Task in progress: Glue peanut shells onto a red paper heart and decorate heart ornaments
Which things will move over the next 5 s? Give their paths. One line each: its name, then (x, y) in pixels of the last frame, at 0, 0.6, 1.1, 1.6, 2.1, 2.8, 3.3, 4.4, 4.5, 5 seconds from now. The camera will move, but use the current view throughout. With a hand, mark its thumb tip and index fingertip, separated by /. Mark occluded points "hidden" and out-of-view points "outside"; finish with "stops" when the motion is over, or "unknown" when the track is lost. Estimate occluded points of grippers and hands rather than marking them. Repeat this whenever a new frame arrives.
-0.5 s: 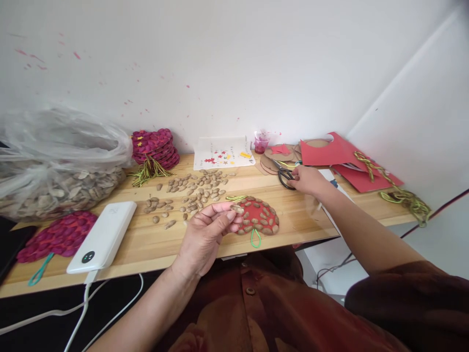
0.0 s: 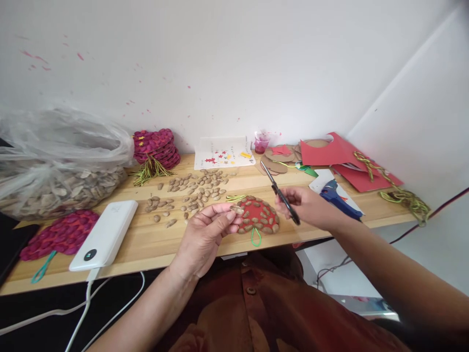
black scissors: (281, 195) (266, 226) (266, 226) (267, 226) (268, 225) (268, 224) (269, 225) (271, 224) (270, 223) (278, 188)
tan peanut shell: (239, 210) (240, 217) (242, 215) (243, 215) (243, 216) (243, 215) (244, 216) (245, 223) (244, 222) (230, 216)
left hand: (236, 212)/(232, 209) (241, 221)/(239, 214) (243, 222)/(240, 214) (245, 221)/(242, 214) (246, 221)/(243, 214) (247, 219)/(240, 211) (247, 220)/(241, 215) (247, 224)/(242, 217) (246, 223)/(241, 218) (231, 216)/(223, 213)
right hand: (275, 208)/(278, 205) (263, 244)/(272, 229) (263, 243)/(272, 227) (264, 242)/(277, 229) (267, 240)/(281, 233) (267, 236)/(282, 232) (268, 238)/(284, 234) (271, 234)/(285, 231) (269, 233)/(281, 228) (278, 194)/(291, 199)

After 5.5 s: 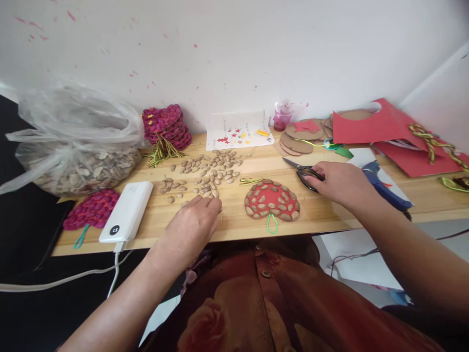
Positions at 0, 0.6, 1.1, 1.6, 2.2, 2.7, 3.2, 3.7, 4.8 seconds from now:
blue hot glue gun: (381, 184) (381, 184) (381, 184) (381, 184) (381, 184) (381, 184) (373, 181) (376, 182) outside
tan peanut shell: (237, 202) (232, 202) (233, 203) (234, 204) (230, 203) (230, 202) (230, 202) (232, 204) (250, 190)
left hand: (213, 214)/(217, 217) (224, 197)/(222, 202) (232, 201)/(228, 206) (228, 199)/(236, 202) (222, 192)/(222, 195) (226, 200)/(225, 204) (227, 201)/(227, 204) (230, 202)/(228, 205) (255, 194)/(246, 196)
right hand: (306, 177)/(316, 181) (307, 175)/(312, 169) (313, 178)/(311, 168) (312, 177)/(310, 166) (312, 174)/(310, 166) (382, 175)/(376, 171) (371, 190)/(376, 180) (374, 189)/(380, 179) (416, 179)/(406, 187)

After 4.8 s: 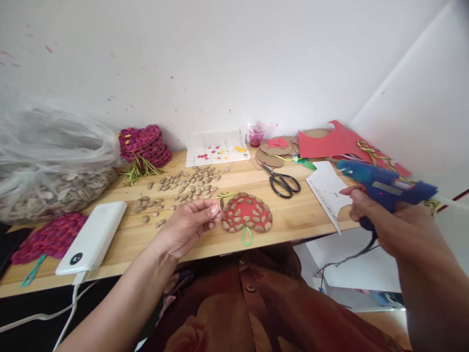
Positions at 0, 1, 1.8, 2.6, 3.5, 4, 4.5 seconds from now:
blue hot glue gun: (383, 188) (309, 236) (306, 237) (306, 236) (310, 238) (302, 245) (301, 245)
tan peanut shell: (221, 205) (246, 217) (244, 218) stops
left hand: (224, 209)/(218, 211) (249, 220)/(244, 229) (247, 222)/(243, 229) (246, 223)/(242, 228) (244, 221)/(240, 228) (241, 220)/(235, 226) (242, 221)/(237, 227)
right hand: (352, 189)/(348, 195) (296, 248)/(294, 263) (291, 248)/(289, 264) (291, 246)/(290, 261) (291, 250)/(287, 258) (289, 258)/(284, 269) (287, 258)/(285, 267)

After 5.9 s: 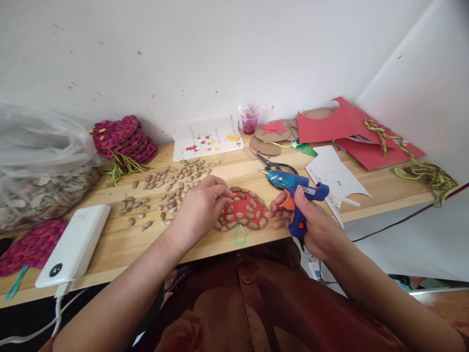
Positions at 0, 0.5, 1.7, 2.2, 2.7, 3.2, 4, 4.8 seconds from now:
blue hot glue gun: (296, 188) (288, 184) stops
left hand: (229, 197)/(233, 201) (234, 203)/(239, 204) (236, 203)/(240, 206) (235, 202)/(240, 205) (233, 198)/(238, 199) (237, 201)/(241, 201) (237, 199)/(241, 202) (230, 211)/(243, 202)
right hand: (295, 187)/(280, 203) (284, 185)/(274, 198) (281, 187)/(273, 199) stops

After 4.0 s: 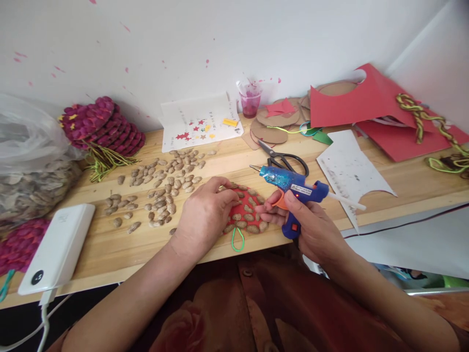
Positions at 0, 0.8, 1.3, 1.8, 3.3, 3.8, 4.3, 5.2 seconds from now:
left hand: (233, 198)/(238, 201) (224, 213)/(239, 203) (237, 219)/(241, 207) (239, 220)/(240, 212) unknown
right hand: (287, 191)/(275, 203) (286, 192)/(275, 204) (282, 193)/(274, 202) (278, 194)/(273, 202) (278, 192)/(273, 201) (281, 191)/(273, 202) (276, 192)/(272, 201) (275, 193)/(274, 201)

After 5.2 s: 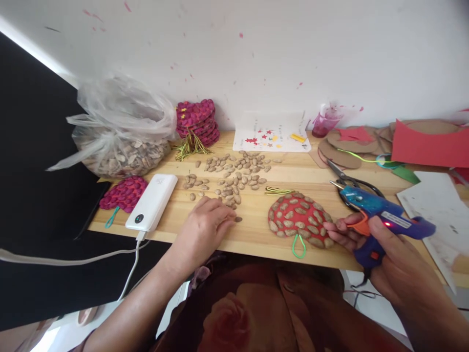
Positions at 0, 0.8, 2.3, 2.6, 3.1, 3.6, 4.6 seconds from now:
blue hot glue gun: (382, 213) (384, 215) (389, 219) (389, 220) (388, 218) (388, 218) (412, 227)
brown peanut shell half: (238, 219) (246, 222) hidden hidden hidden hidden (305, 210)
left hand: (232, 218)/(235, 221) (244, 219)/(247, 223) (296, 208)/(290, 210) (296, 203)/(282, 211) (293, 208)/(292, 208) (302, 214)/(296, 218) (309, 209)/(304, 208)
right hand: (364, 217)/(352, 224) (369, 218)/(352, 225) (371, 223)/(355, 228) (372, 223)/(355, 229) (370, 223)/(353, 228) (370, 222)/(352, 228) (404, 232)/(369, 237)

